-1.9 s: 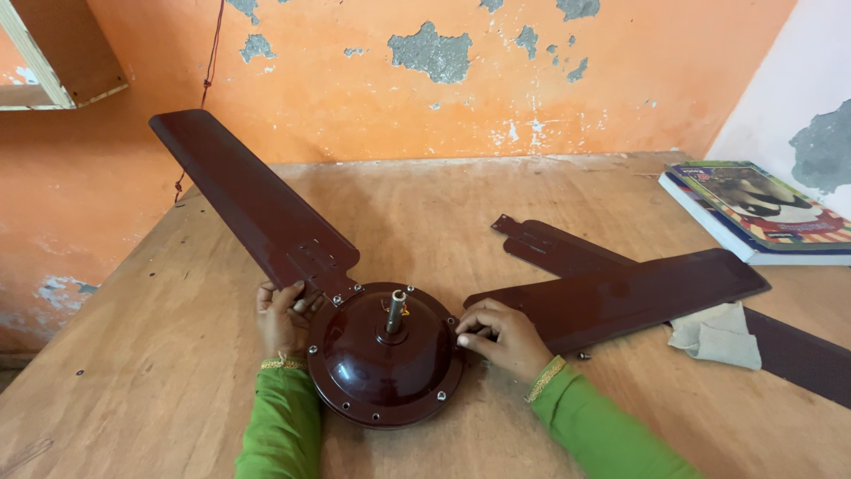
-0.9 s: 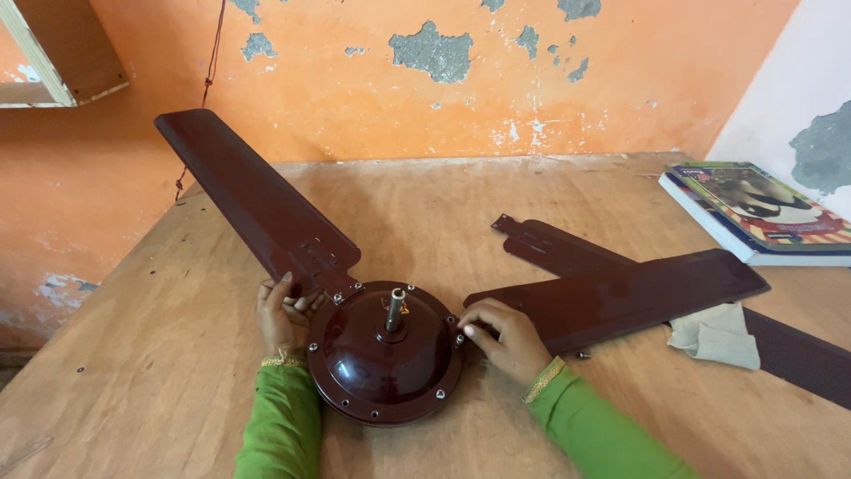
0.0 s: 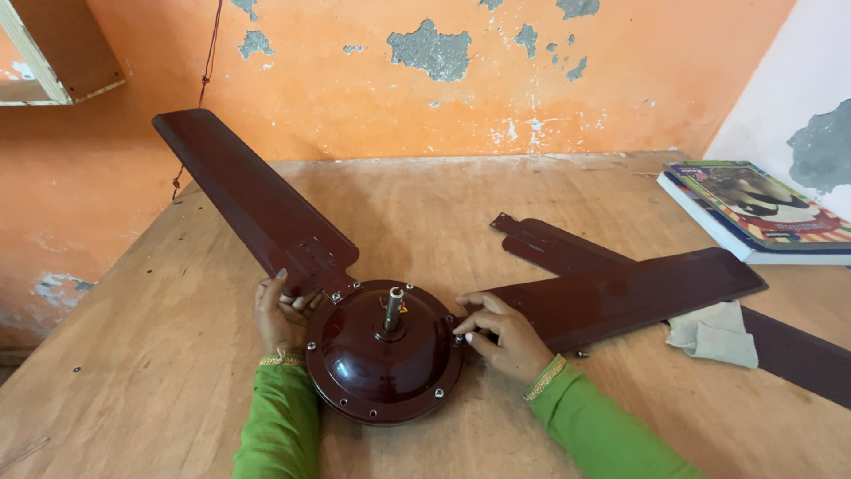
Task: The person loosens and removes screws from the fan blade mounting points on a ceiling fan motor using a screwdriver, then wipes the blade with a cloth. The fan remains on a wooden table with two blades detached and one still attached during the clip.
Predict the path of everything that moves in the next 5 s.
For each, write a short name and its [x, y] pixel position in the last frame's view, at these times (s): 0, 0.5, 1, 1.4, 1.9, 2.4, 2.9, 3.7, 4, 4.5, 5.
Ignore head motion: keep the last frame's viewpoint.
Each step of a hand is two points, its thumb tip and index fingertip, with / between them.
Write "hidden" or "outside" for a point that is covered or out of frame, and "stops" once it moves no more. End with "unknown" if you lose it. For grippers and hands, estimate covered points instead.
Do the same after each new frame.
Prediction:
small silver screw: [582, 354] [582, 354] [582, 354] [582, 354] [582, 354] [582, 354] [582, 354] [583, 354] [582, 363] [542, 316] [454, 293]
right hand: [469, 337]/[460, 332] [463, 328]/[459, 323] [462, 341]/[459, 332] [461, 344]/[458, 329] [476, 337]/[460, 332] [477, 337]/[461, 331] [478, 327]/[460, 319] [594, 361]/[594, 350] [601, 370]/[585, 349] [543, 322]/[536, 309] [453, 297]/[456, 295]

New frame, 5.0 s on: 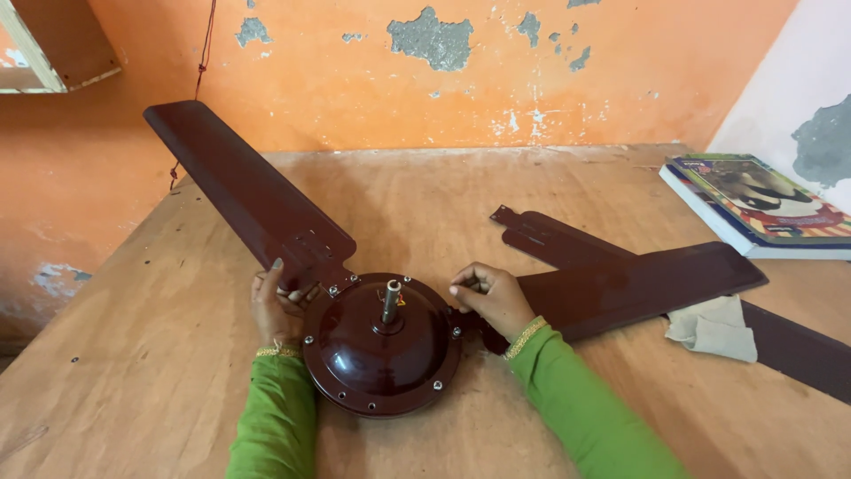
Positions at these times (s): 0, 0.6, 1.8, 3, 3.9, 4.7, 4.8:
small silver screw: [453, 286] [448, 302] [448, 307] stops
right hand: [452, 290]/[455, 289] [450, 306]/[450, 301] [450, 310]/[450, 307] [447, 308]/[452, 304] [445, 312]/[450, 306] [449, 309]/[444, 306] [449, 309]/[442, 307]

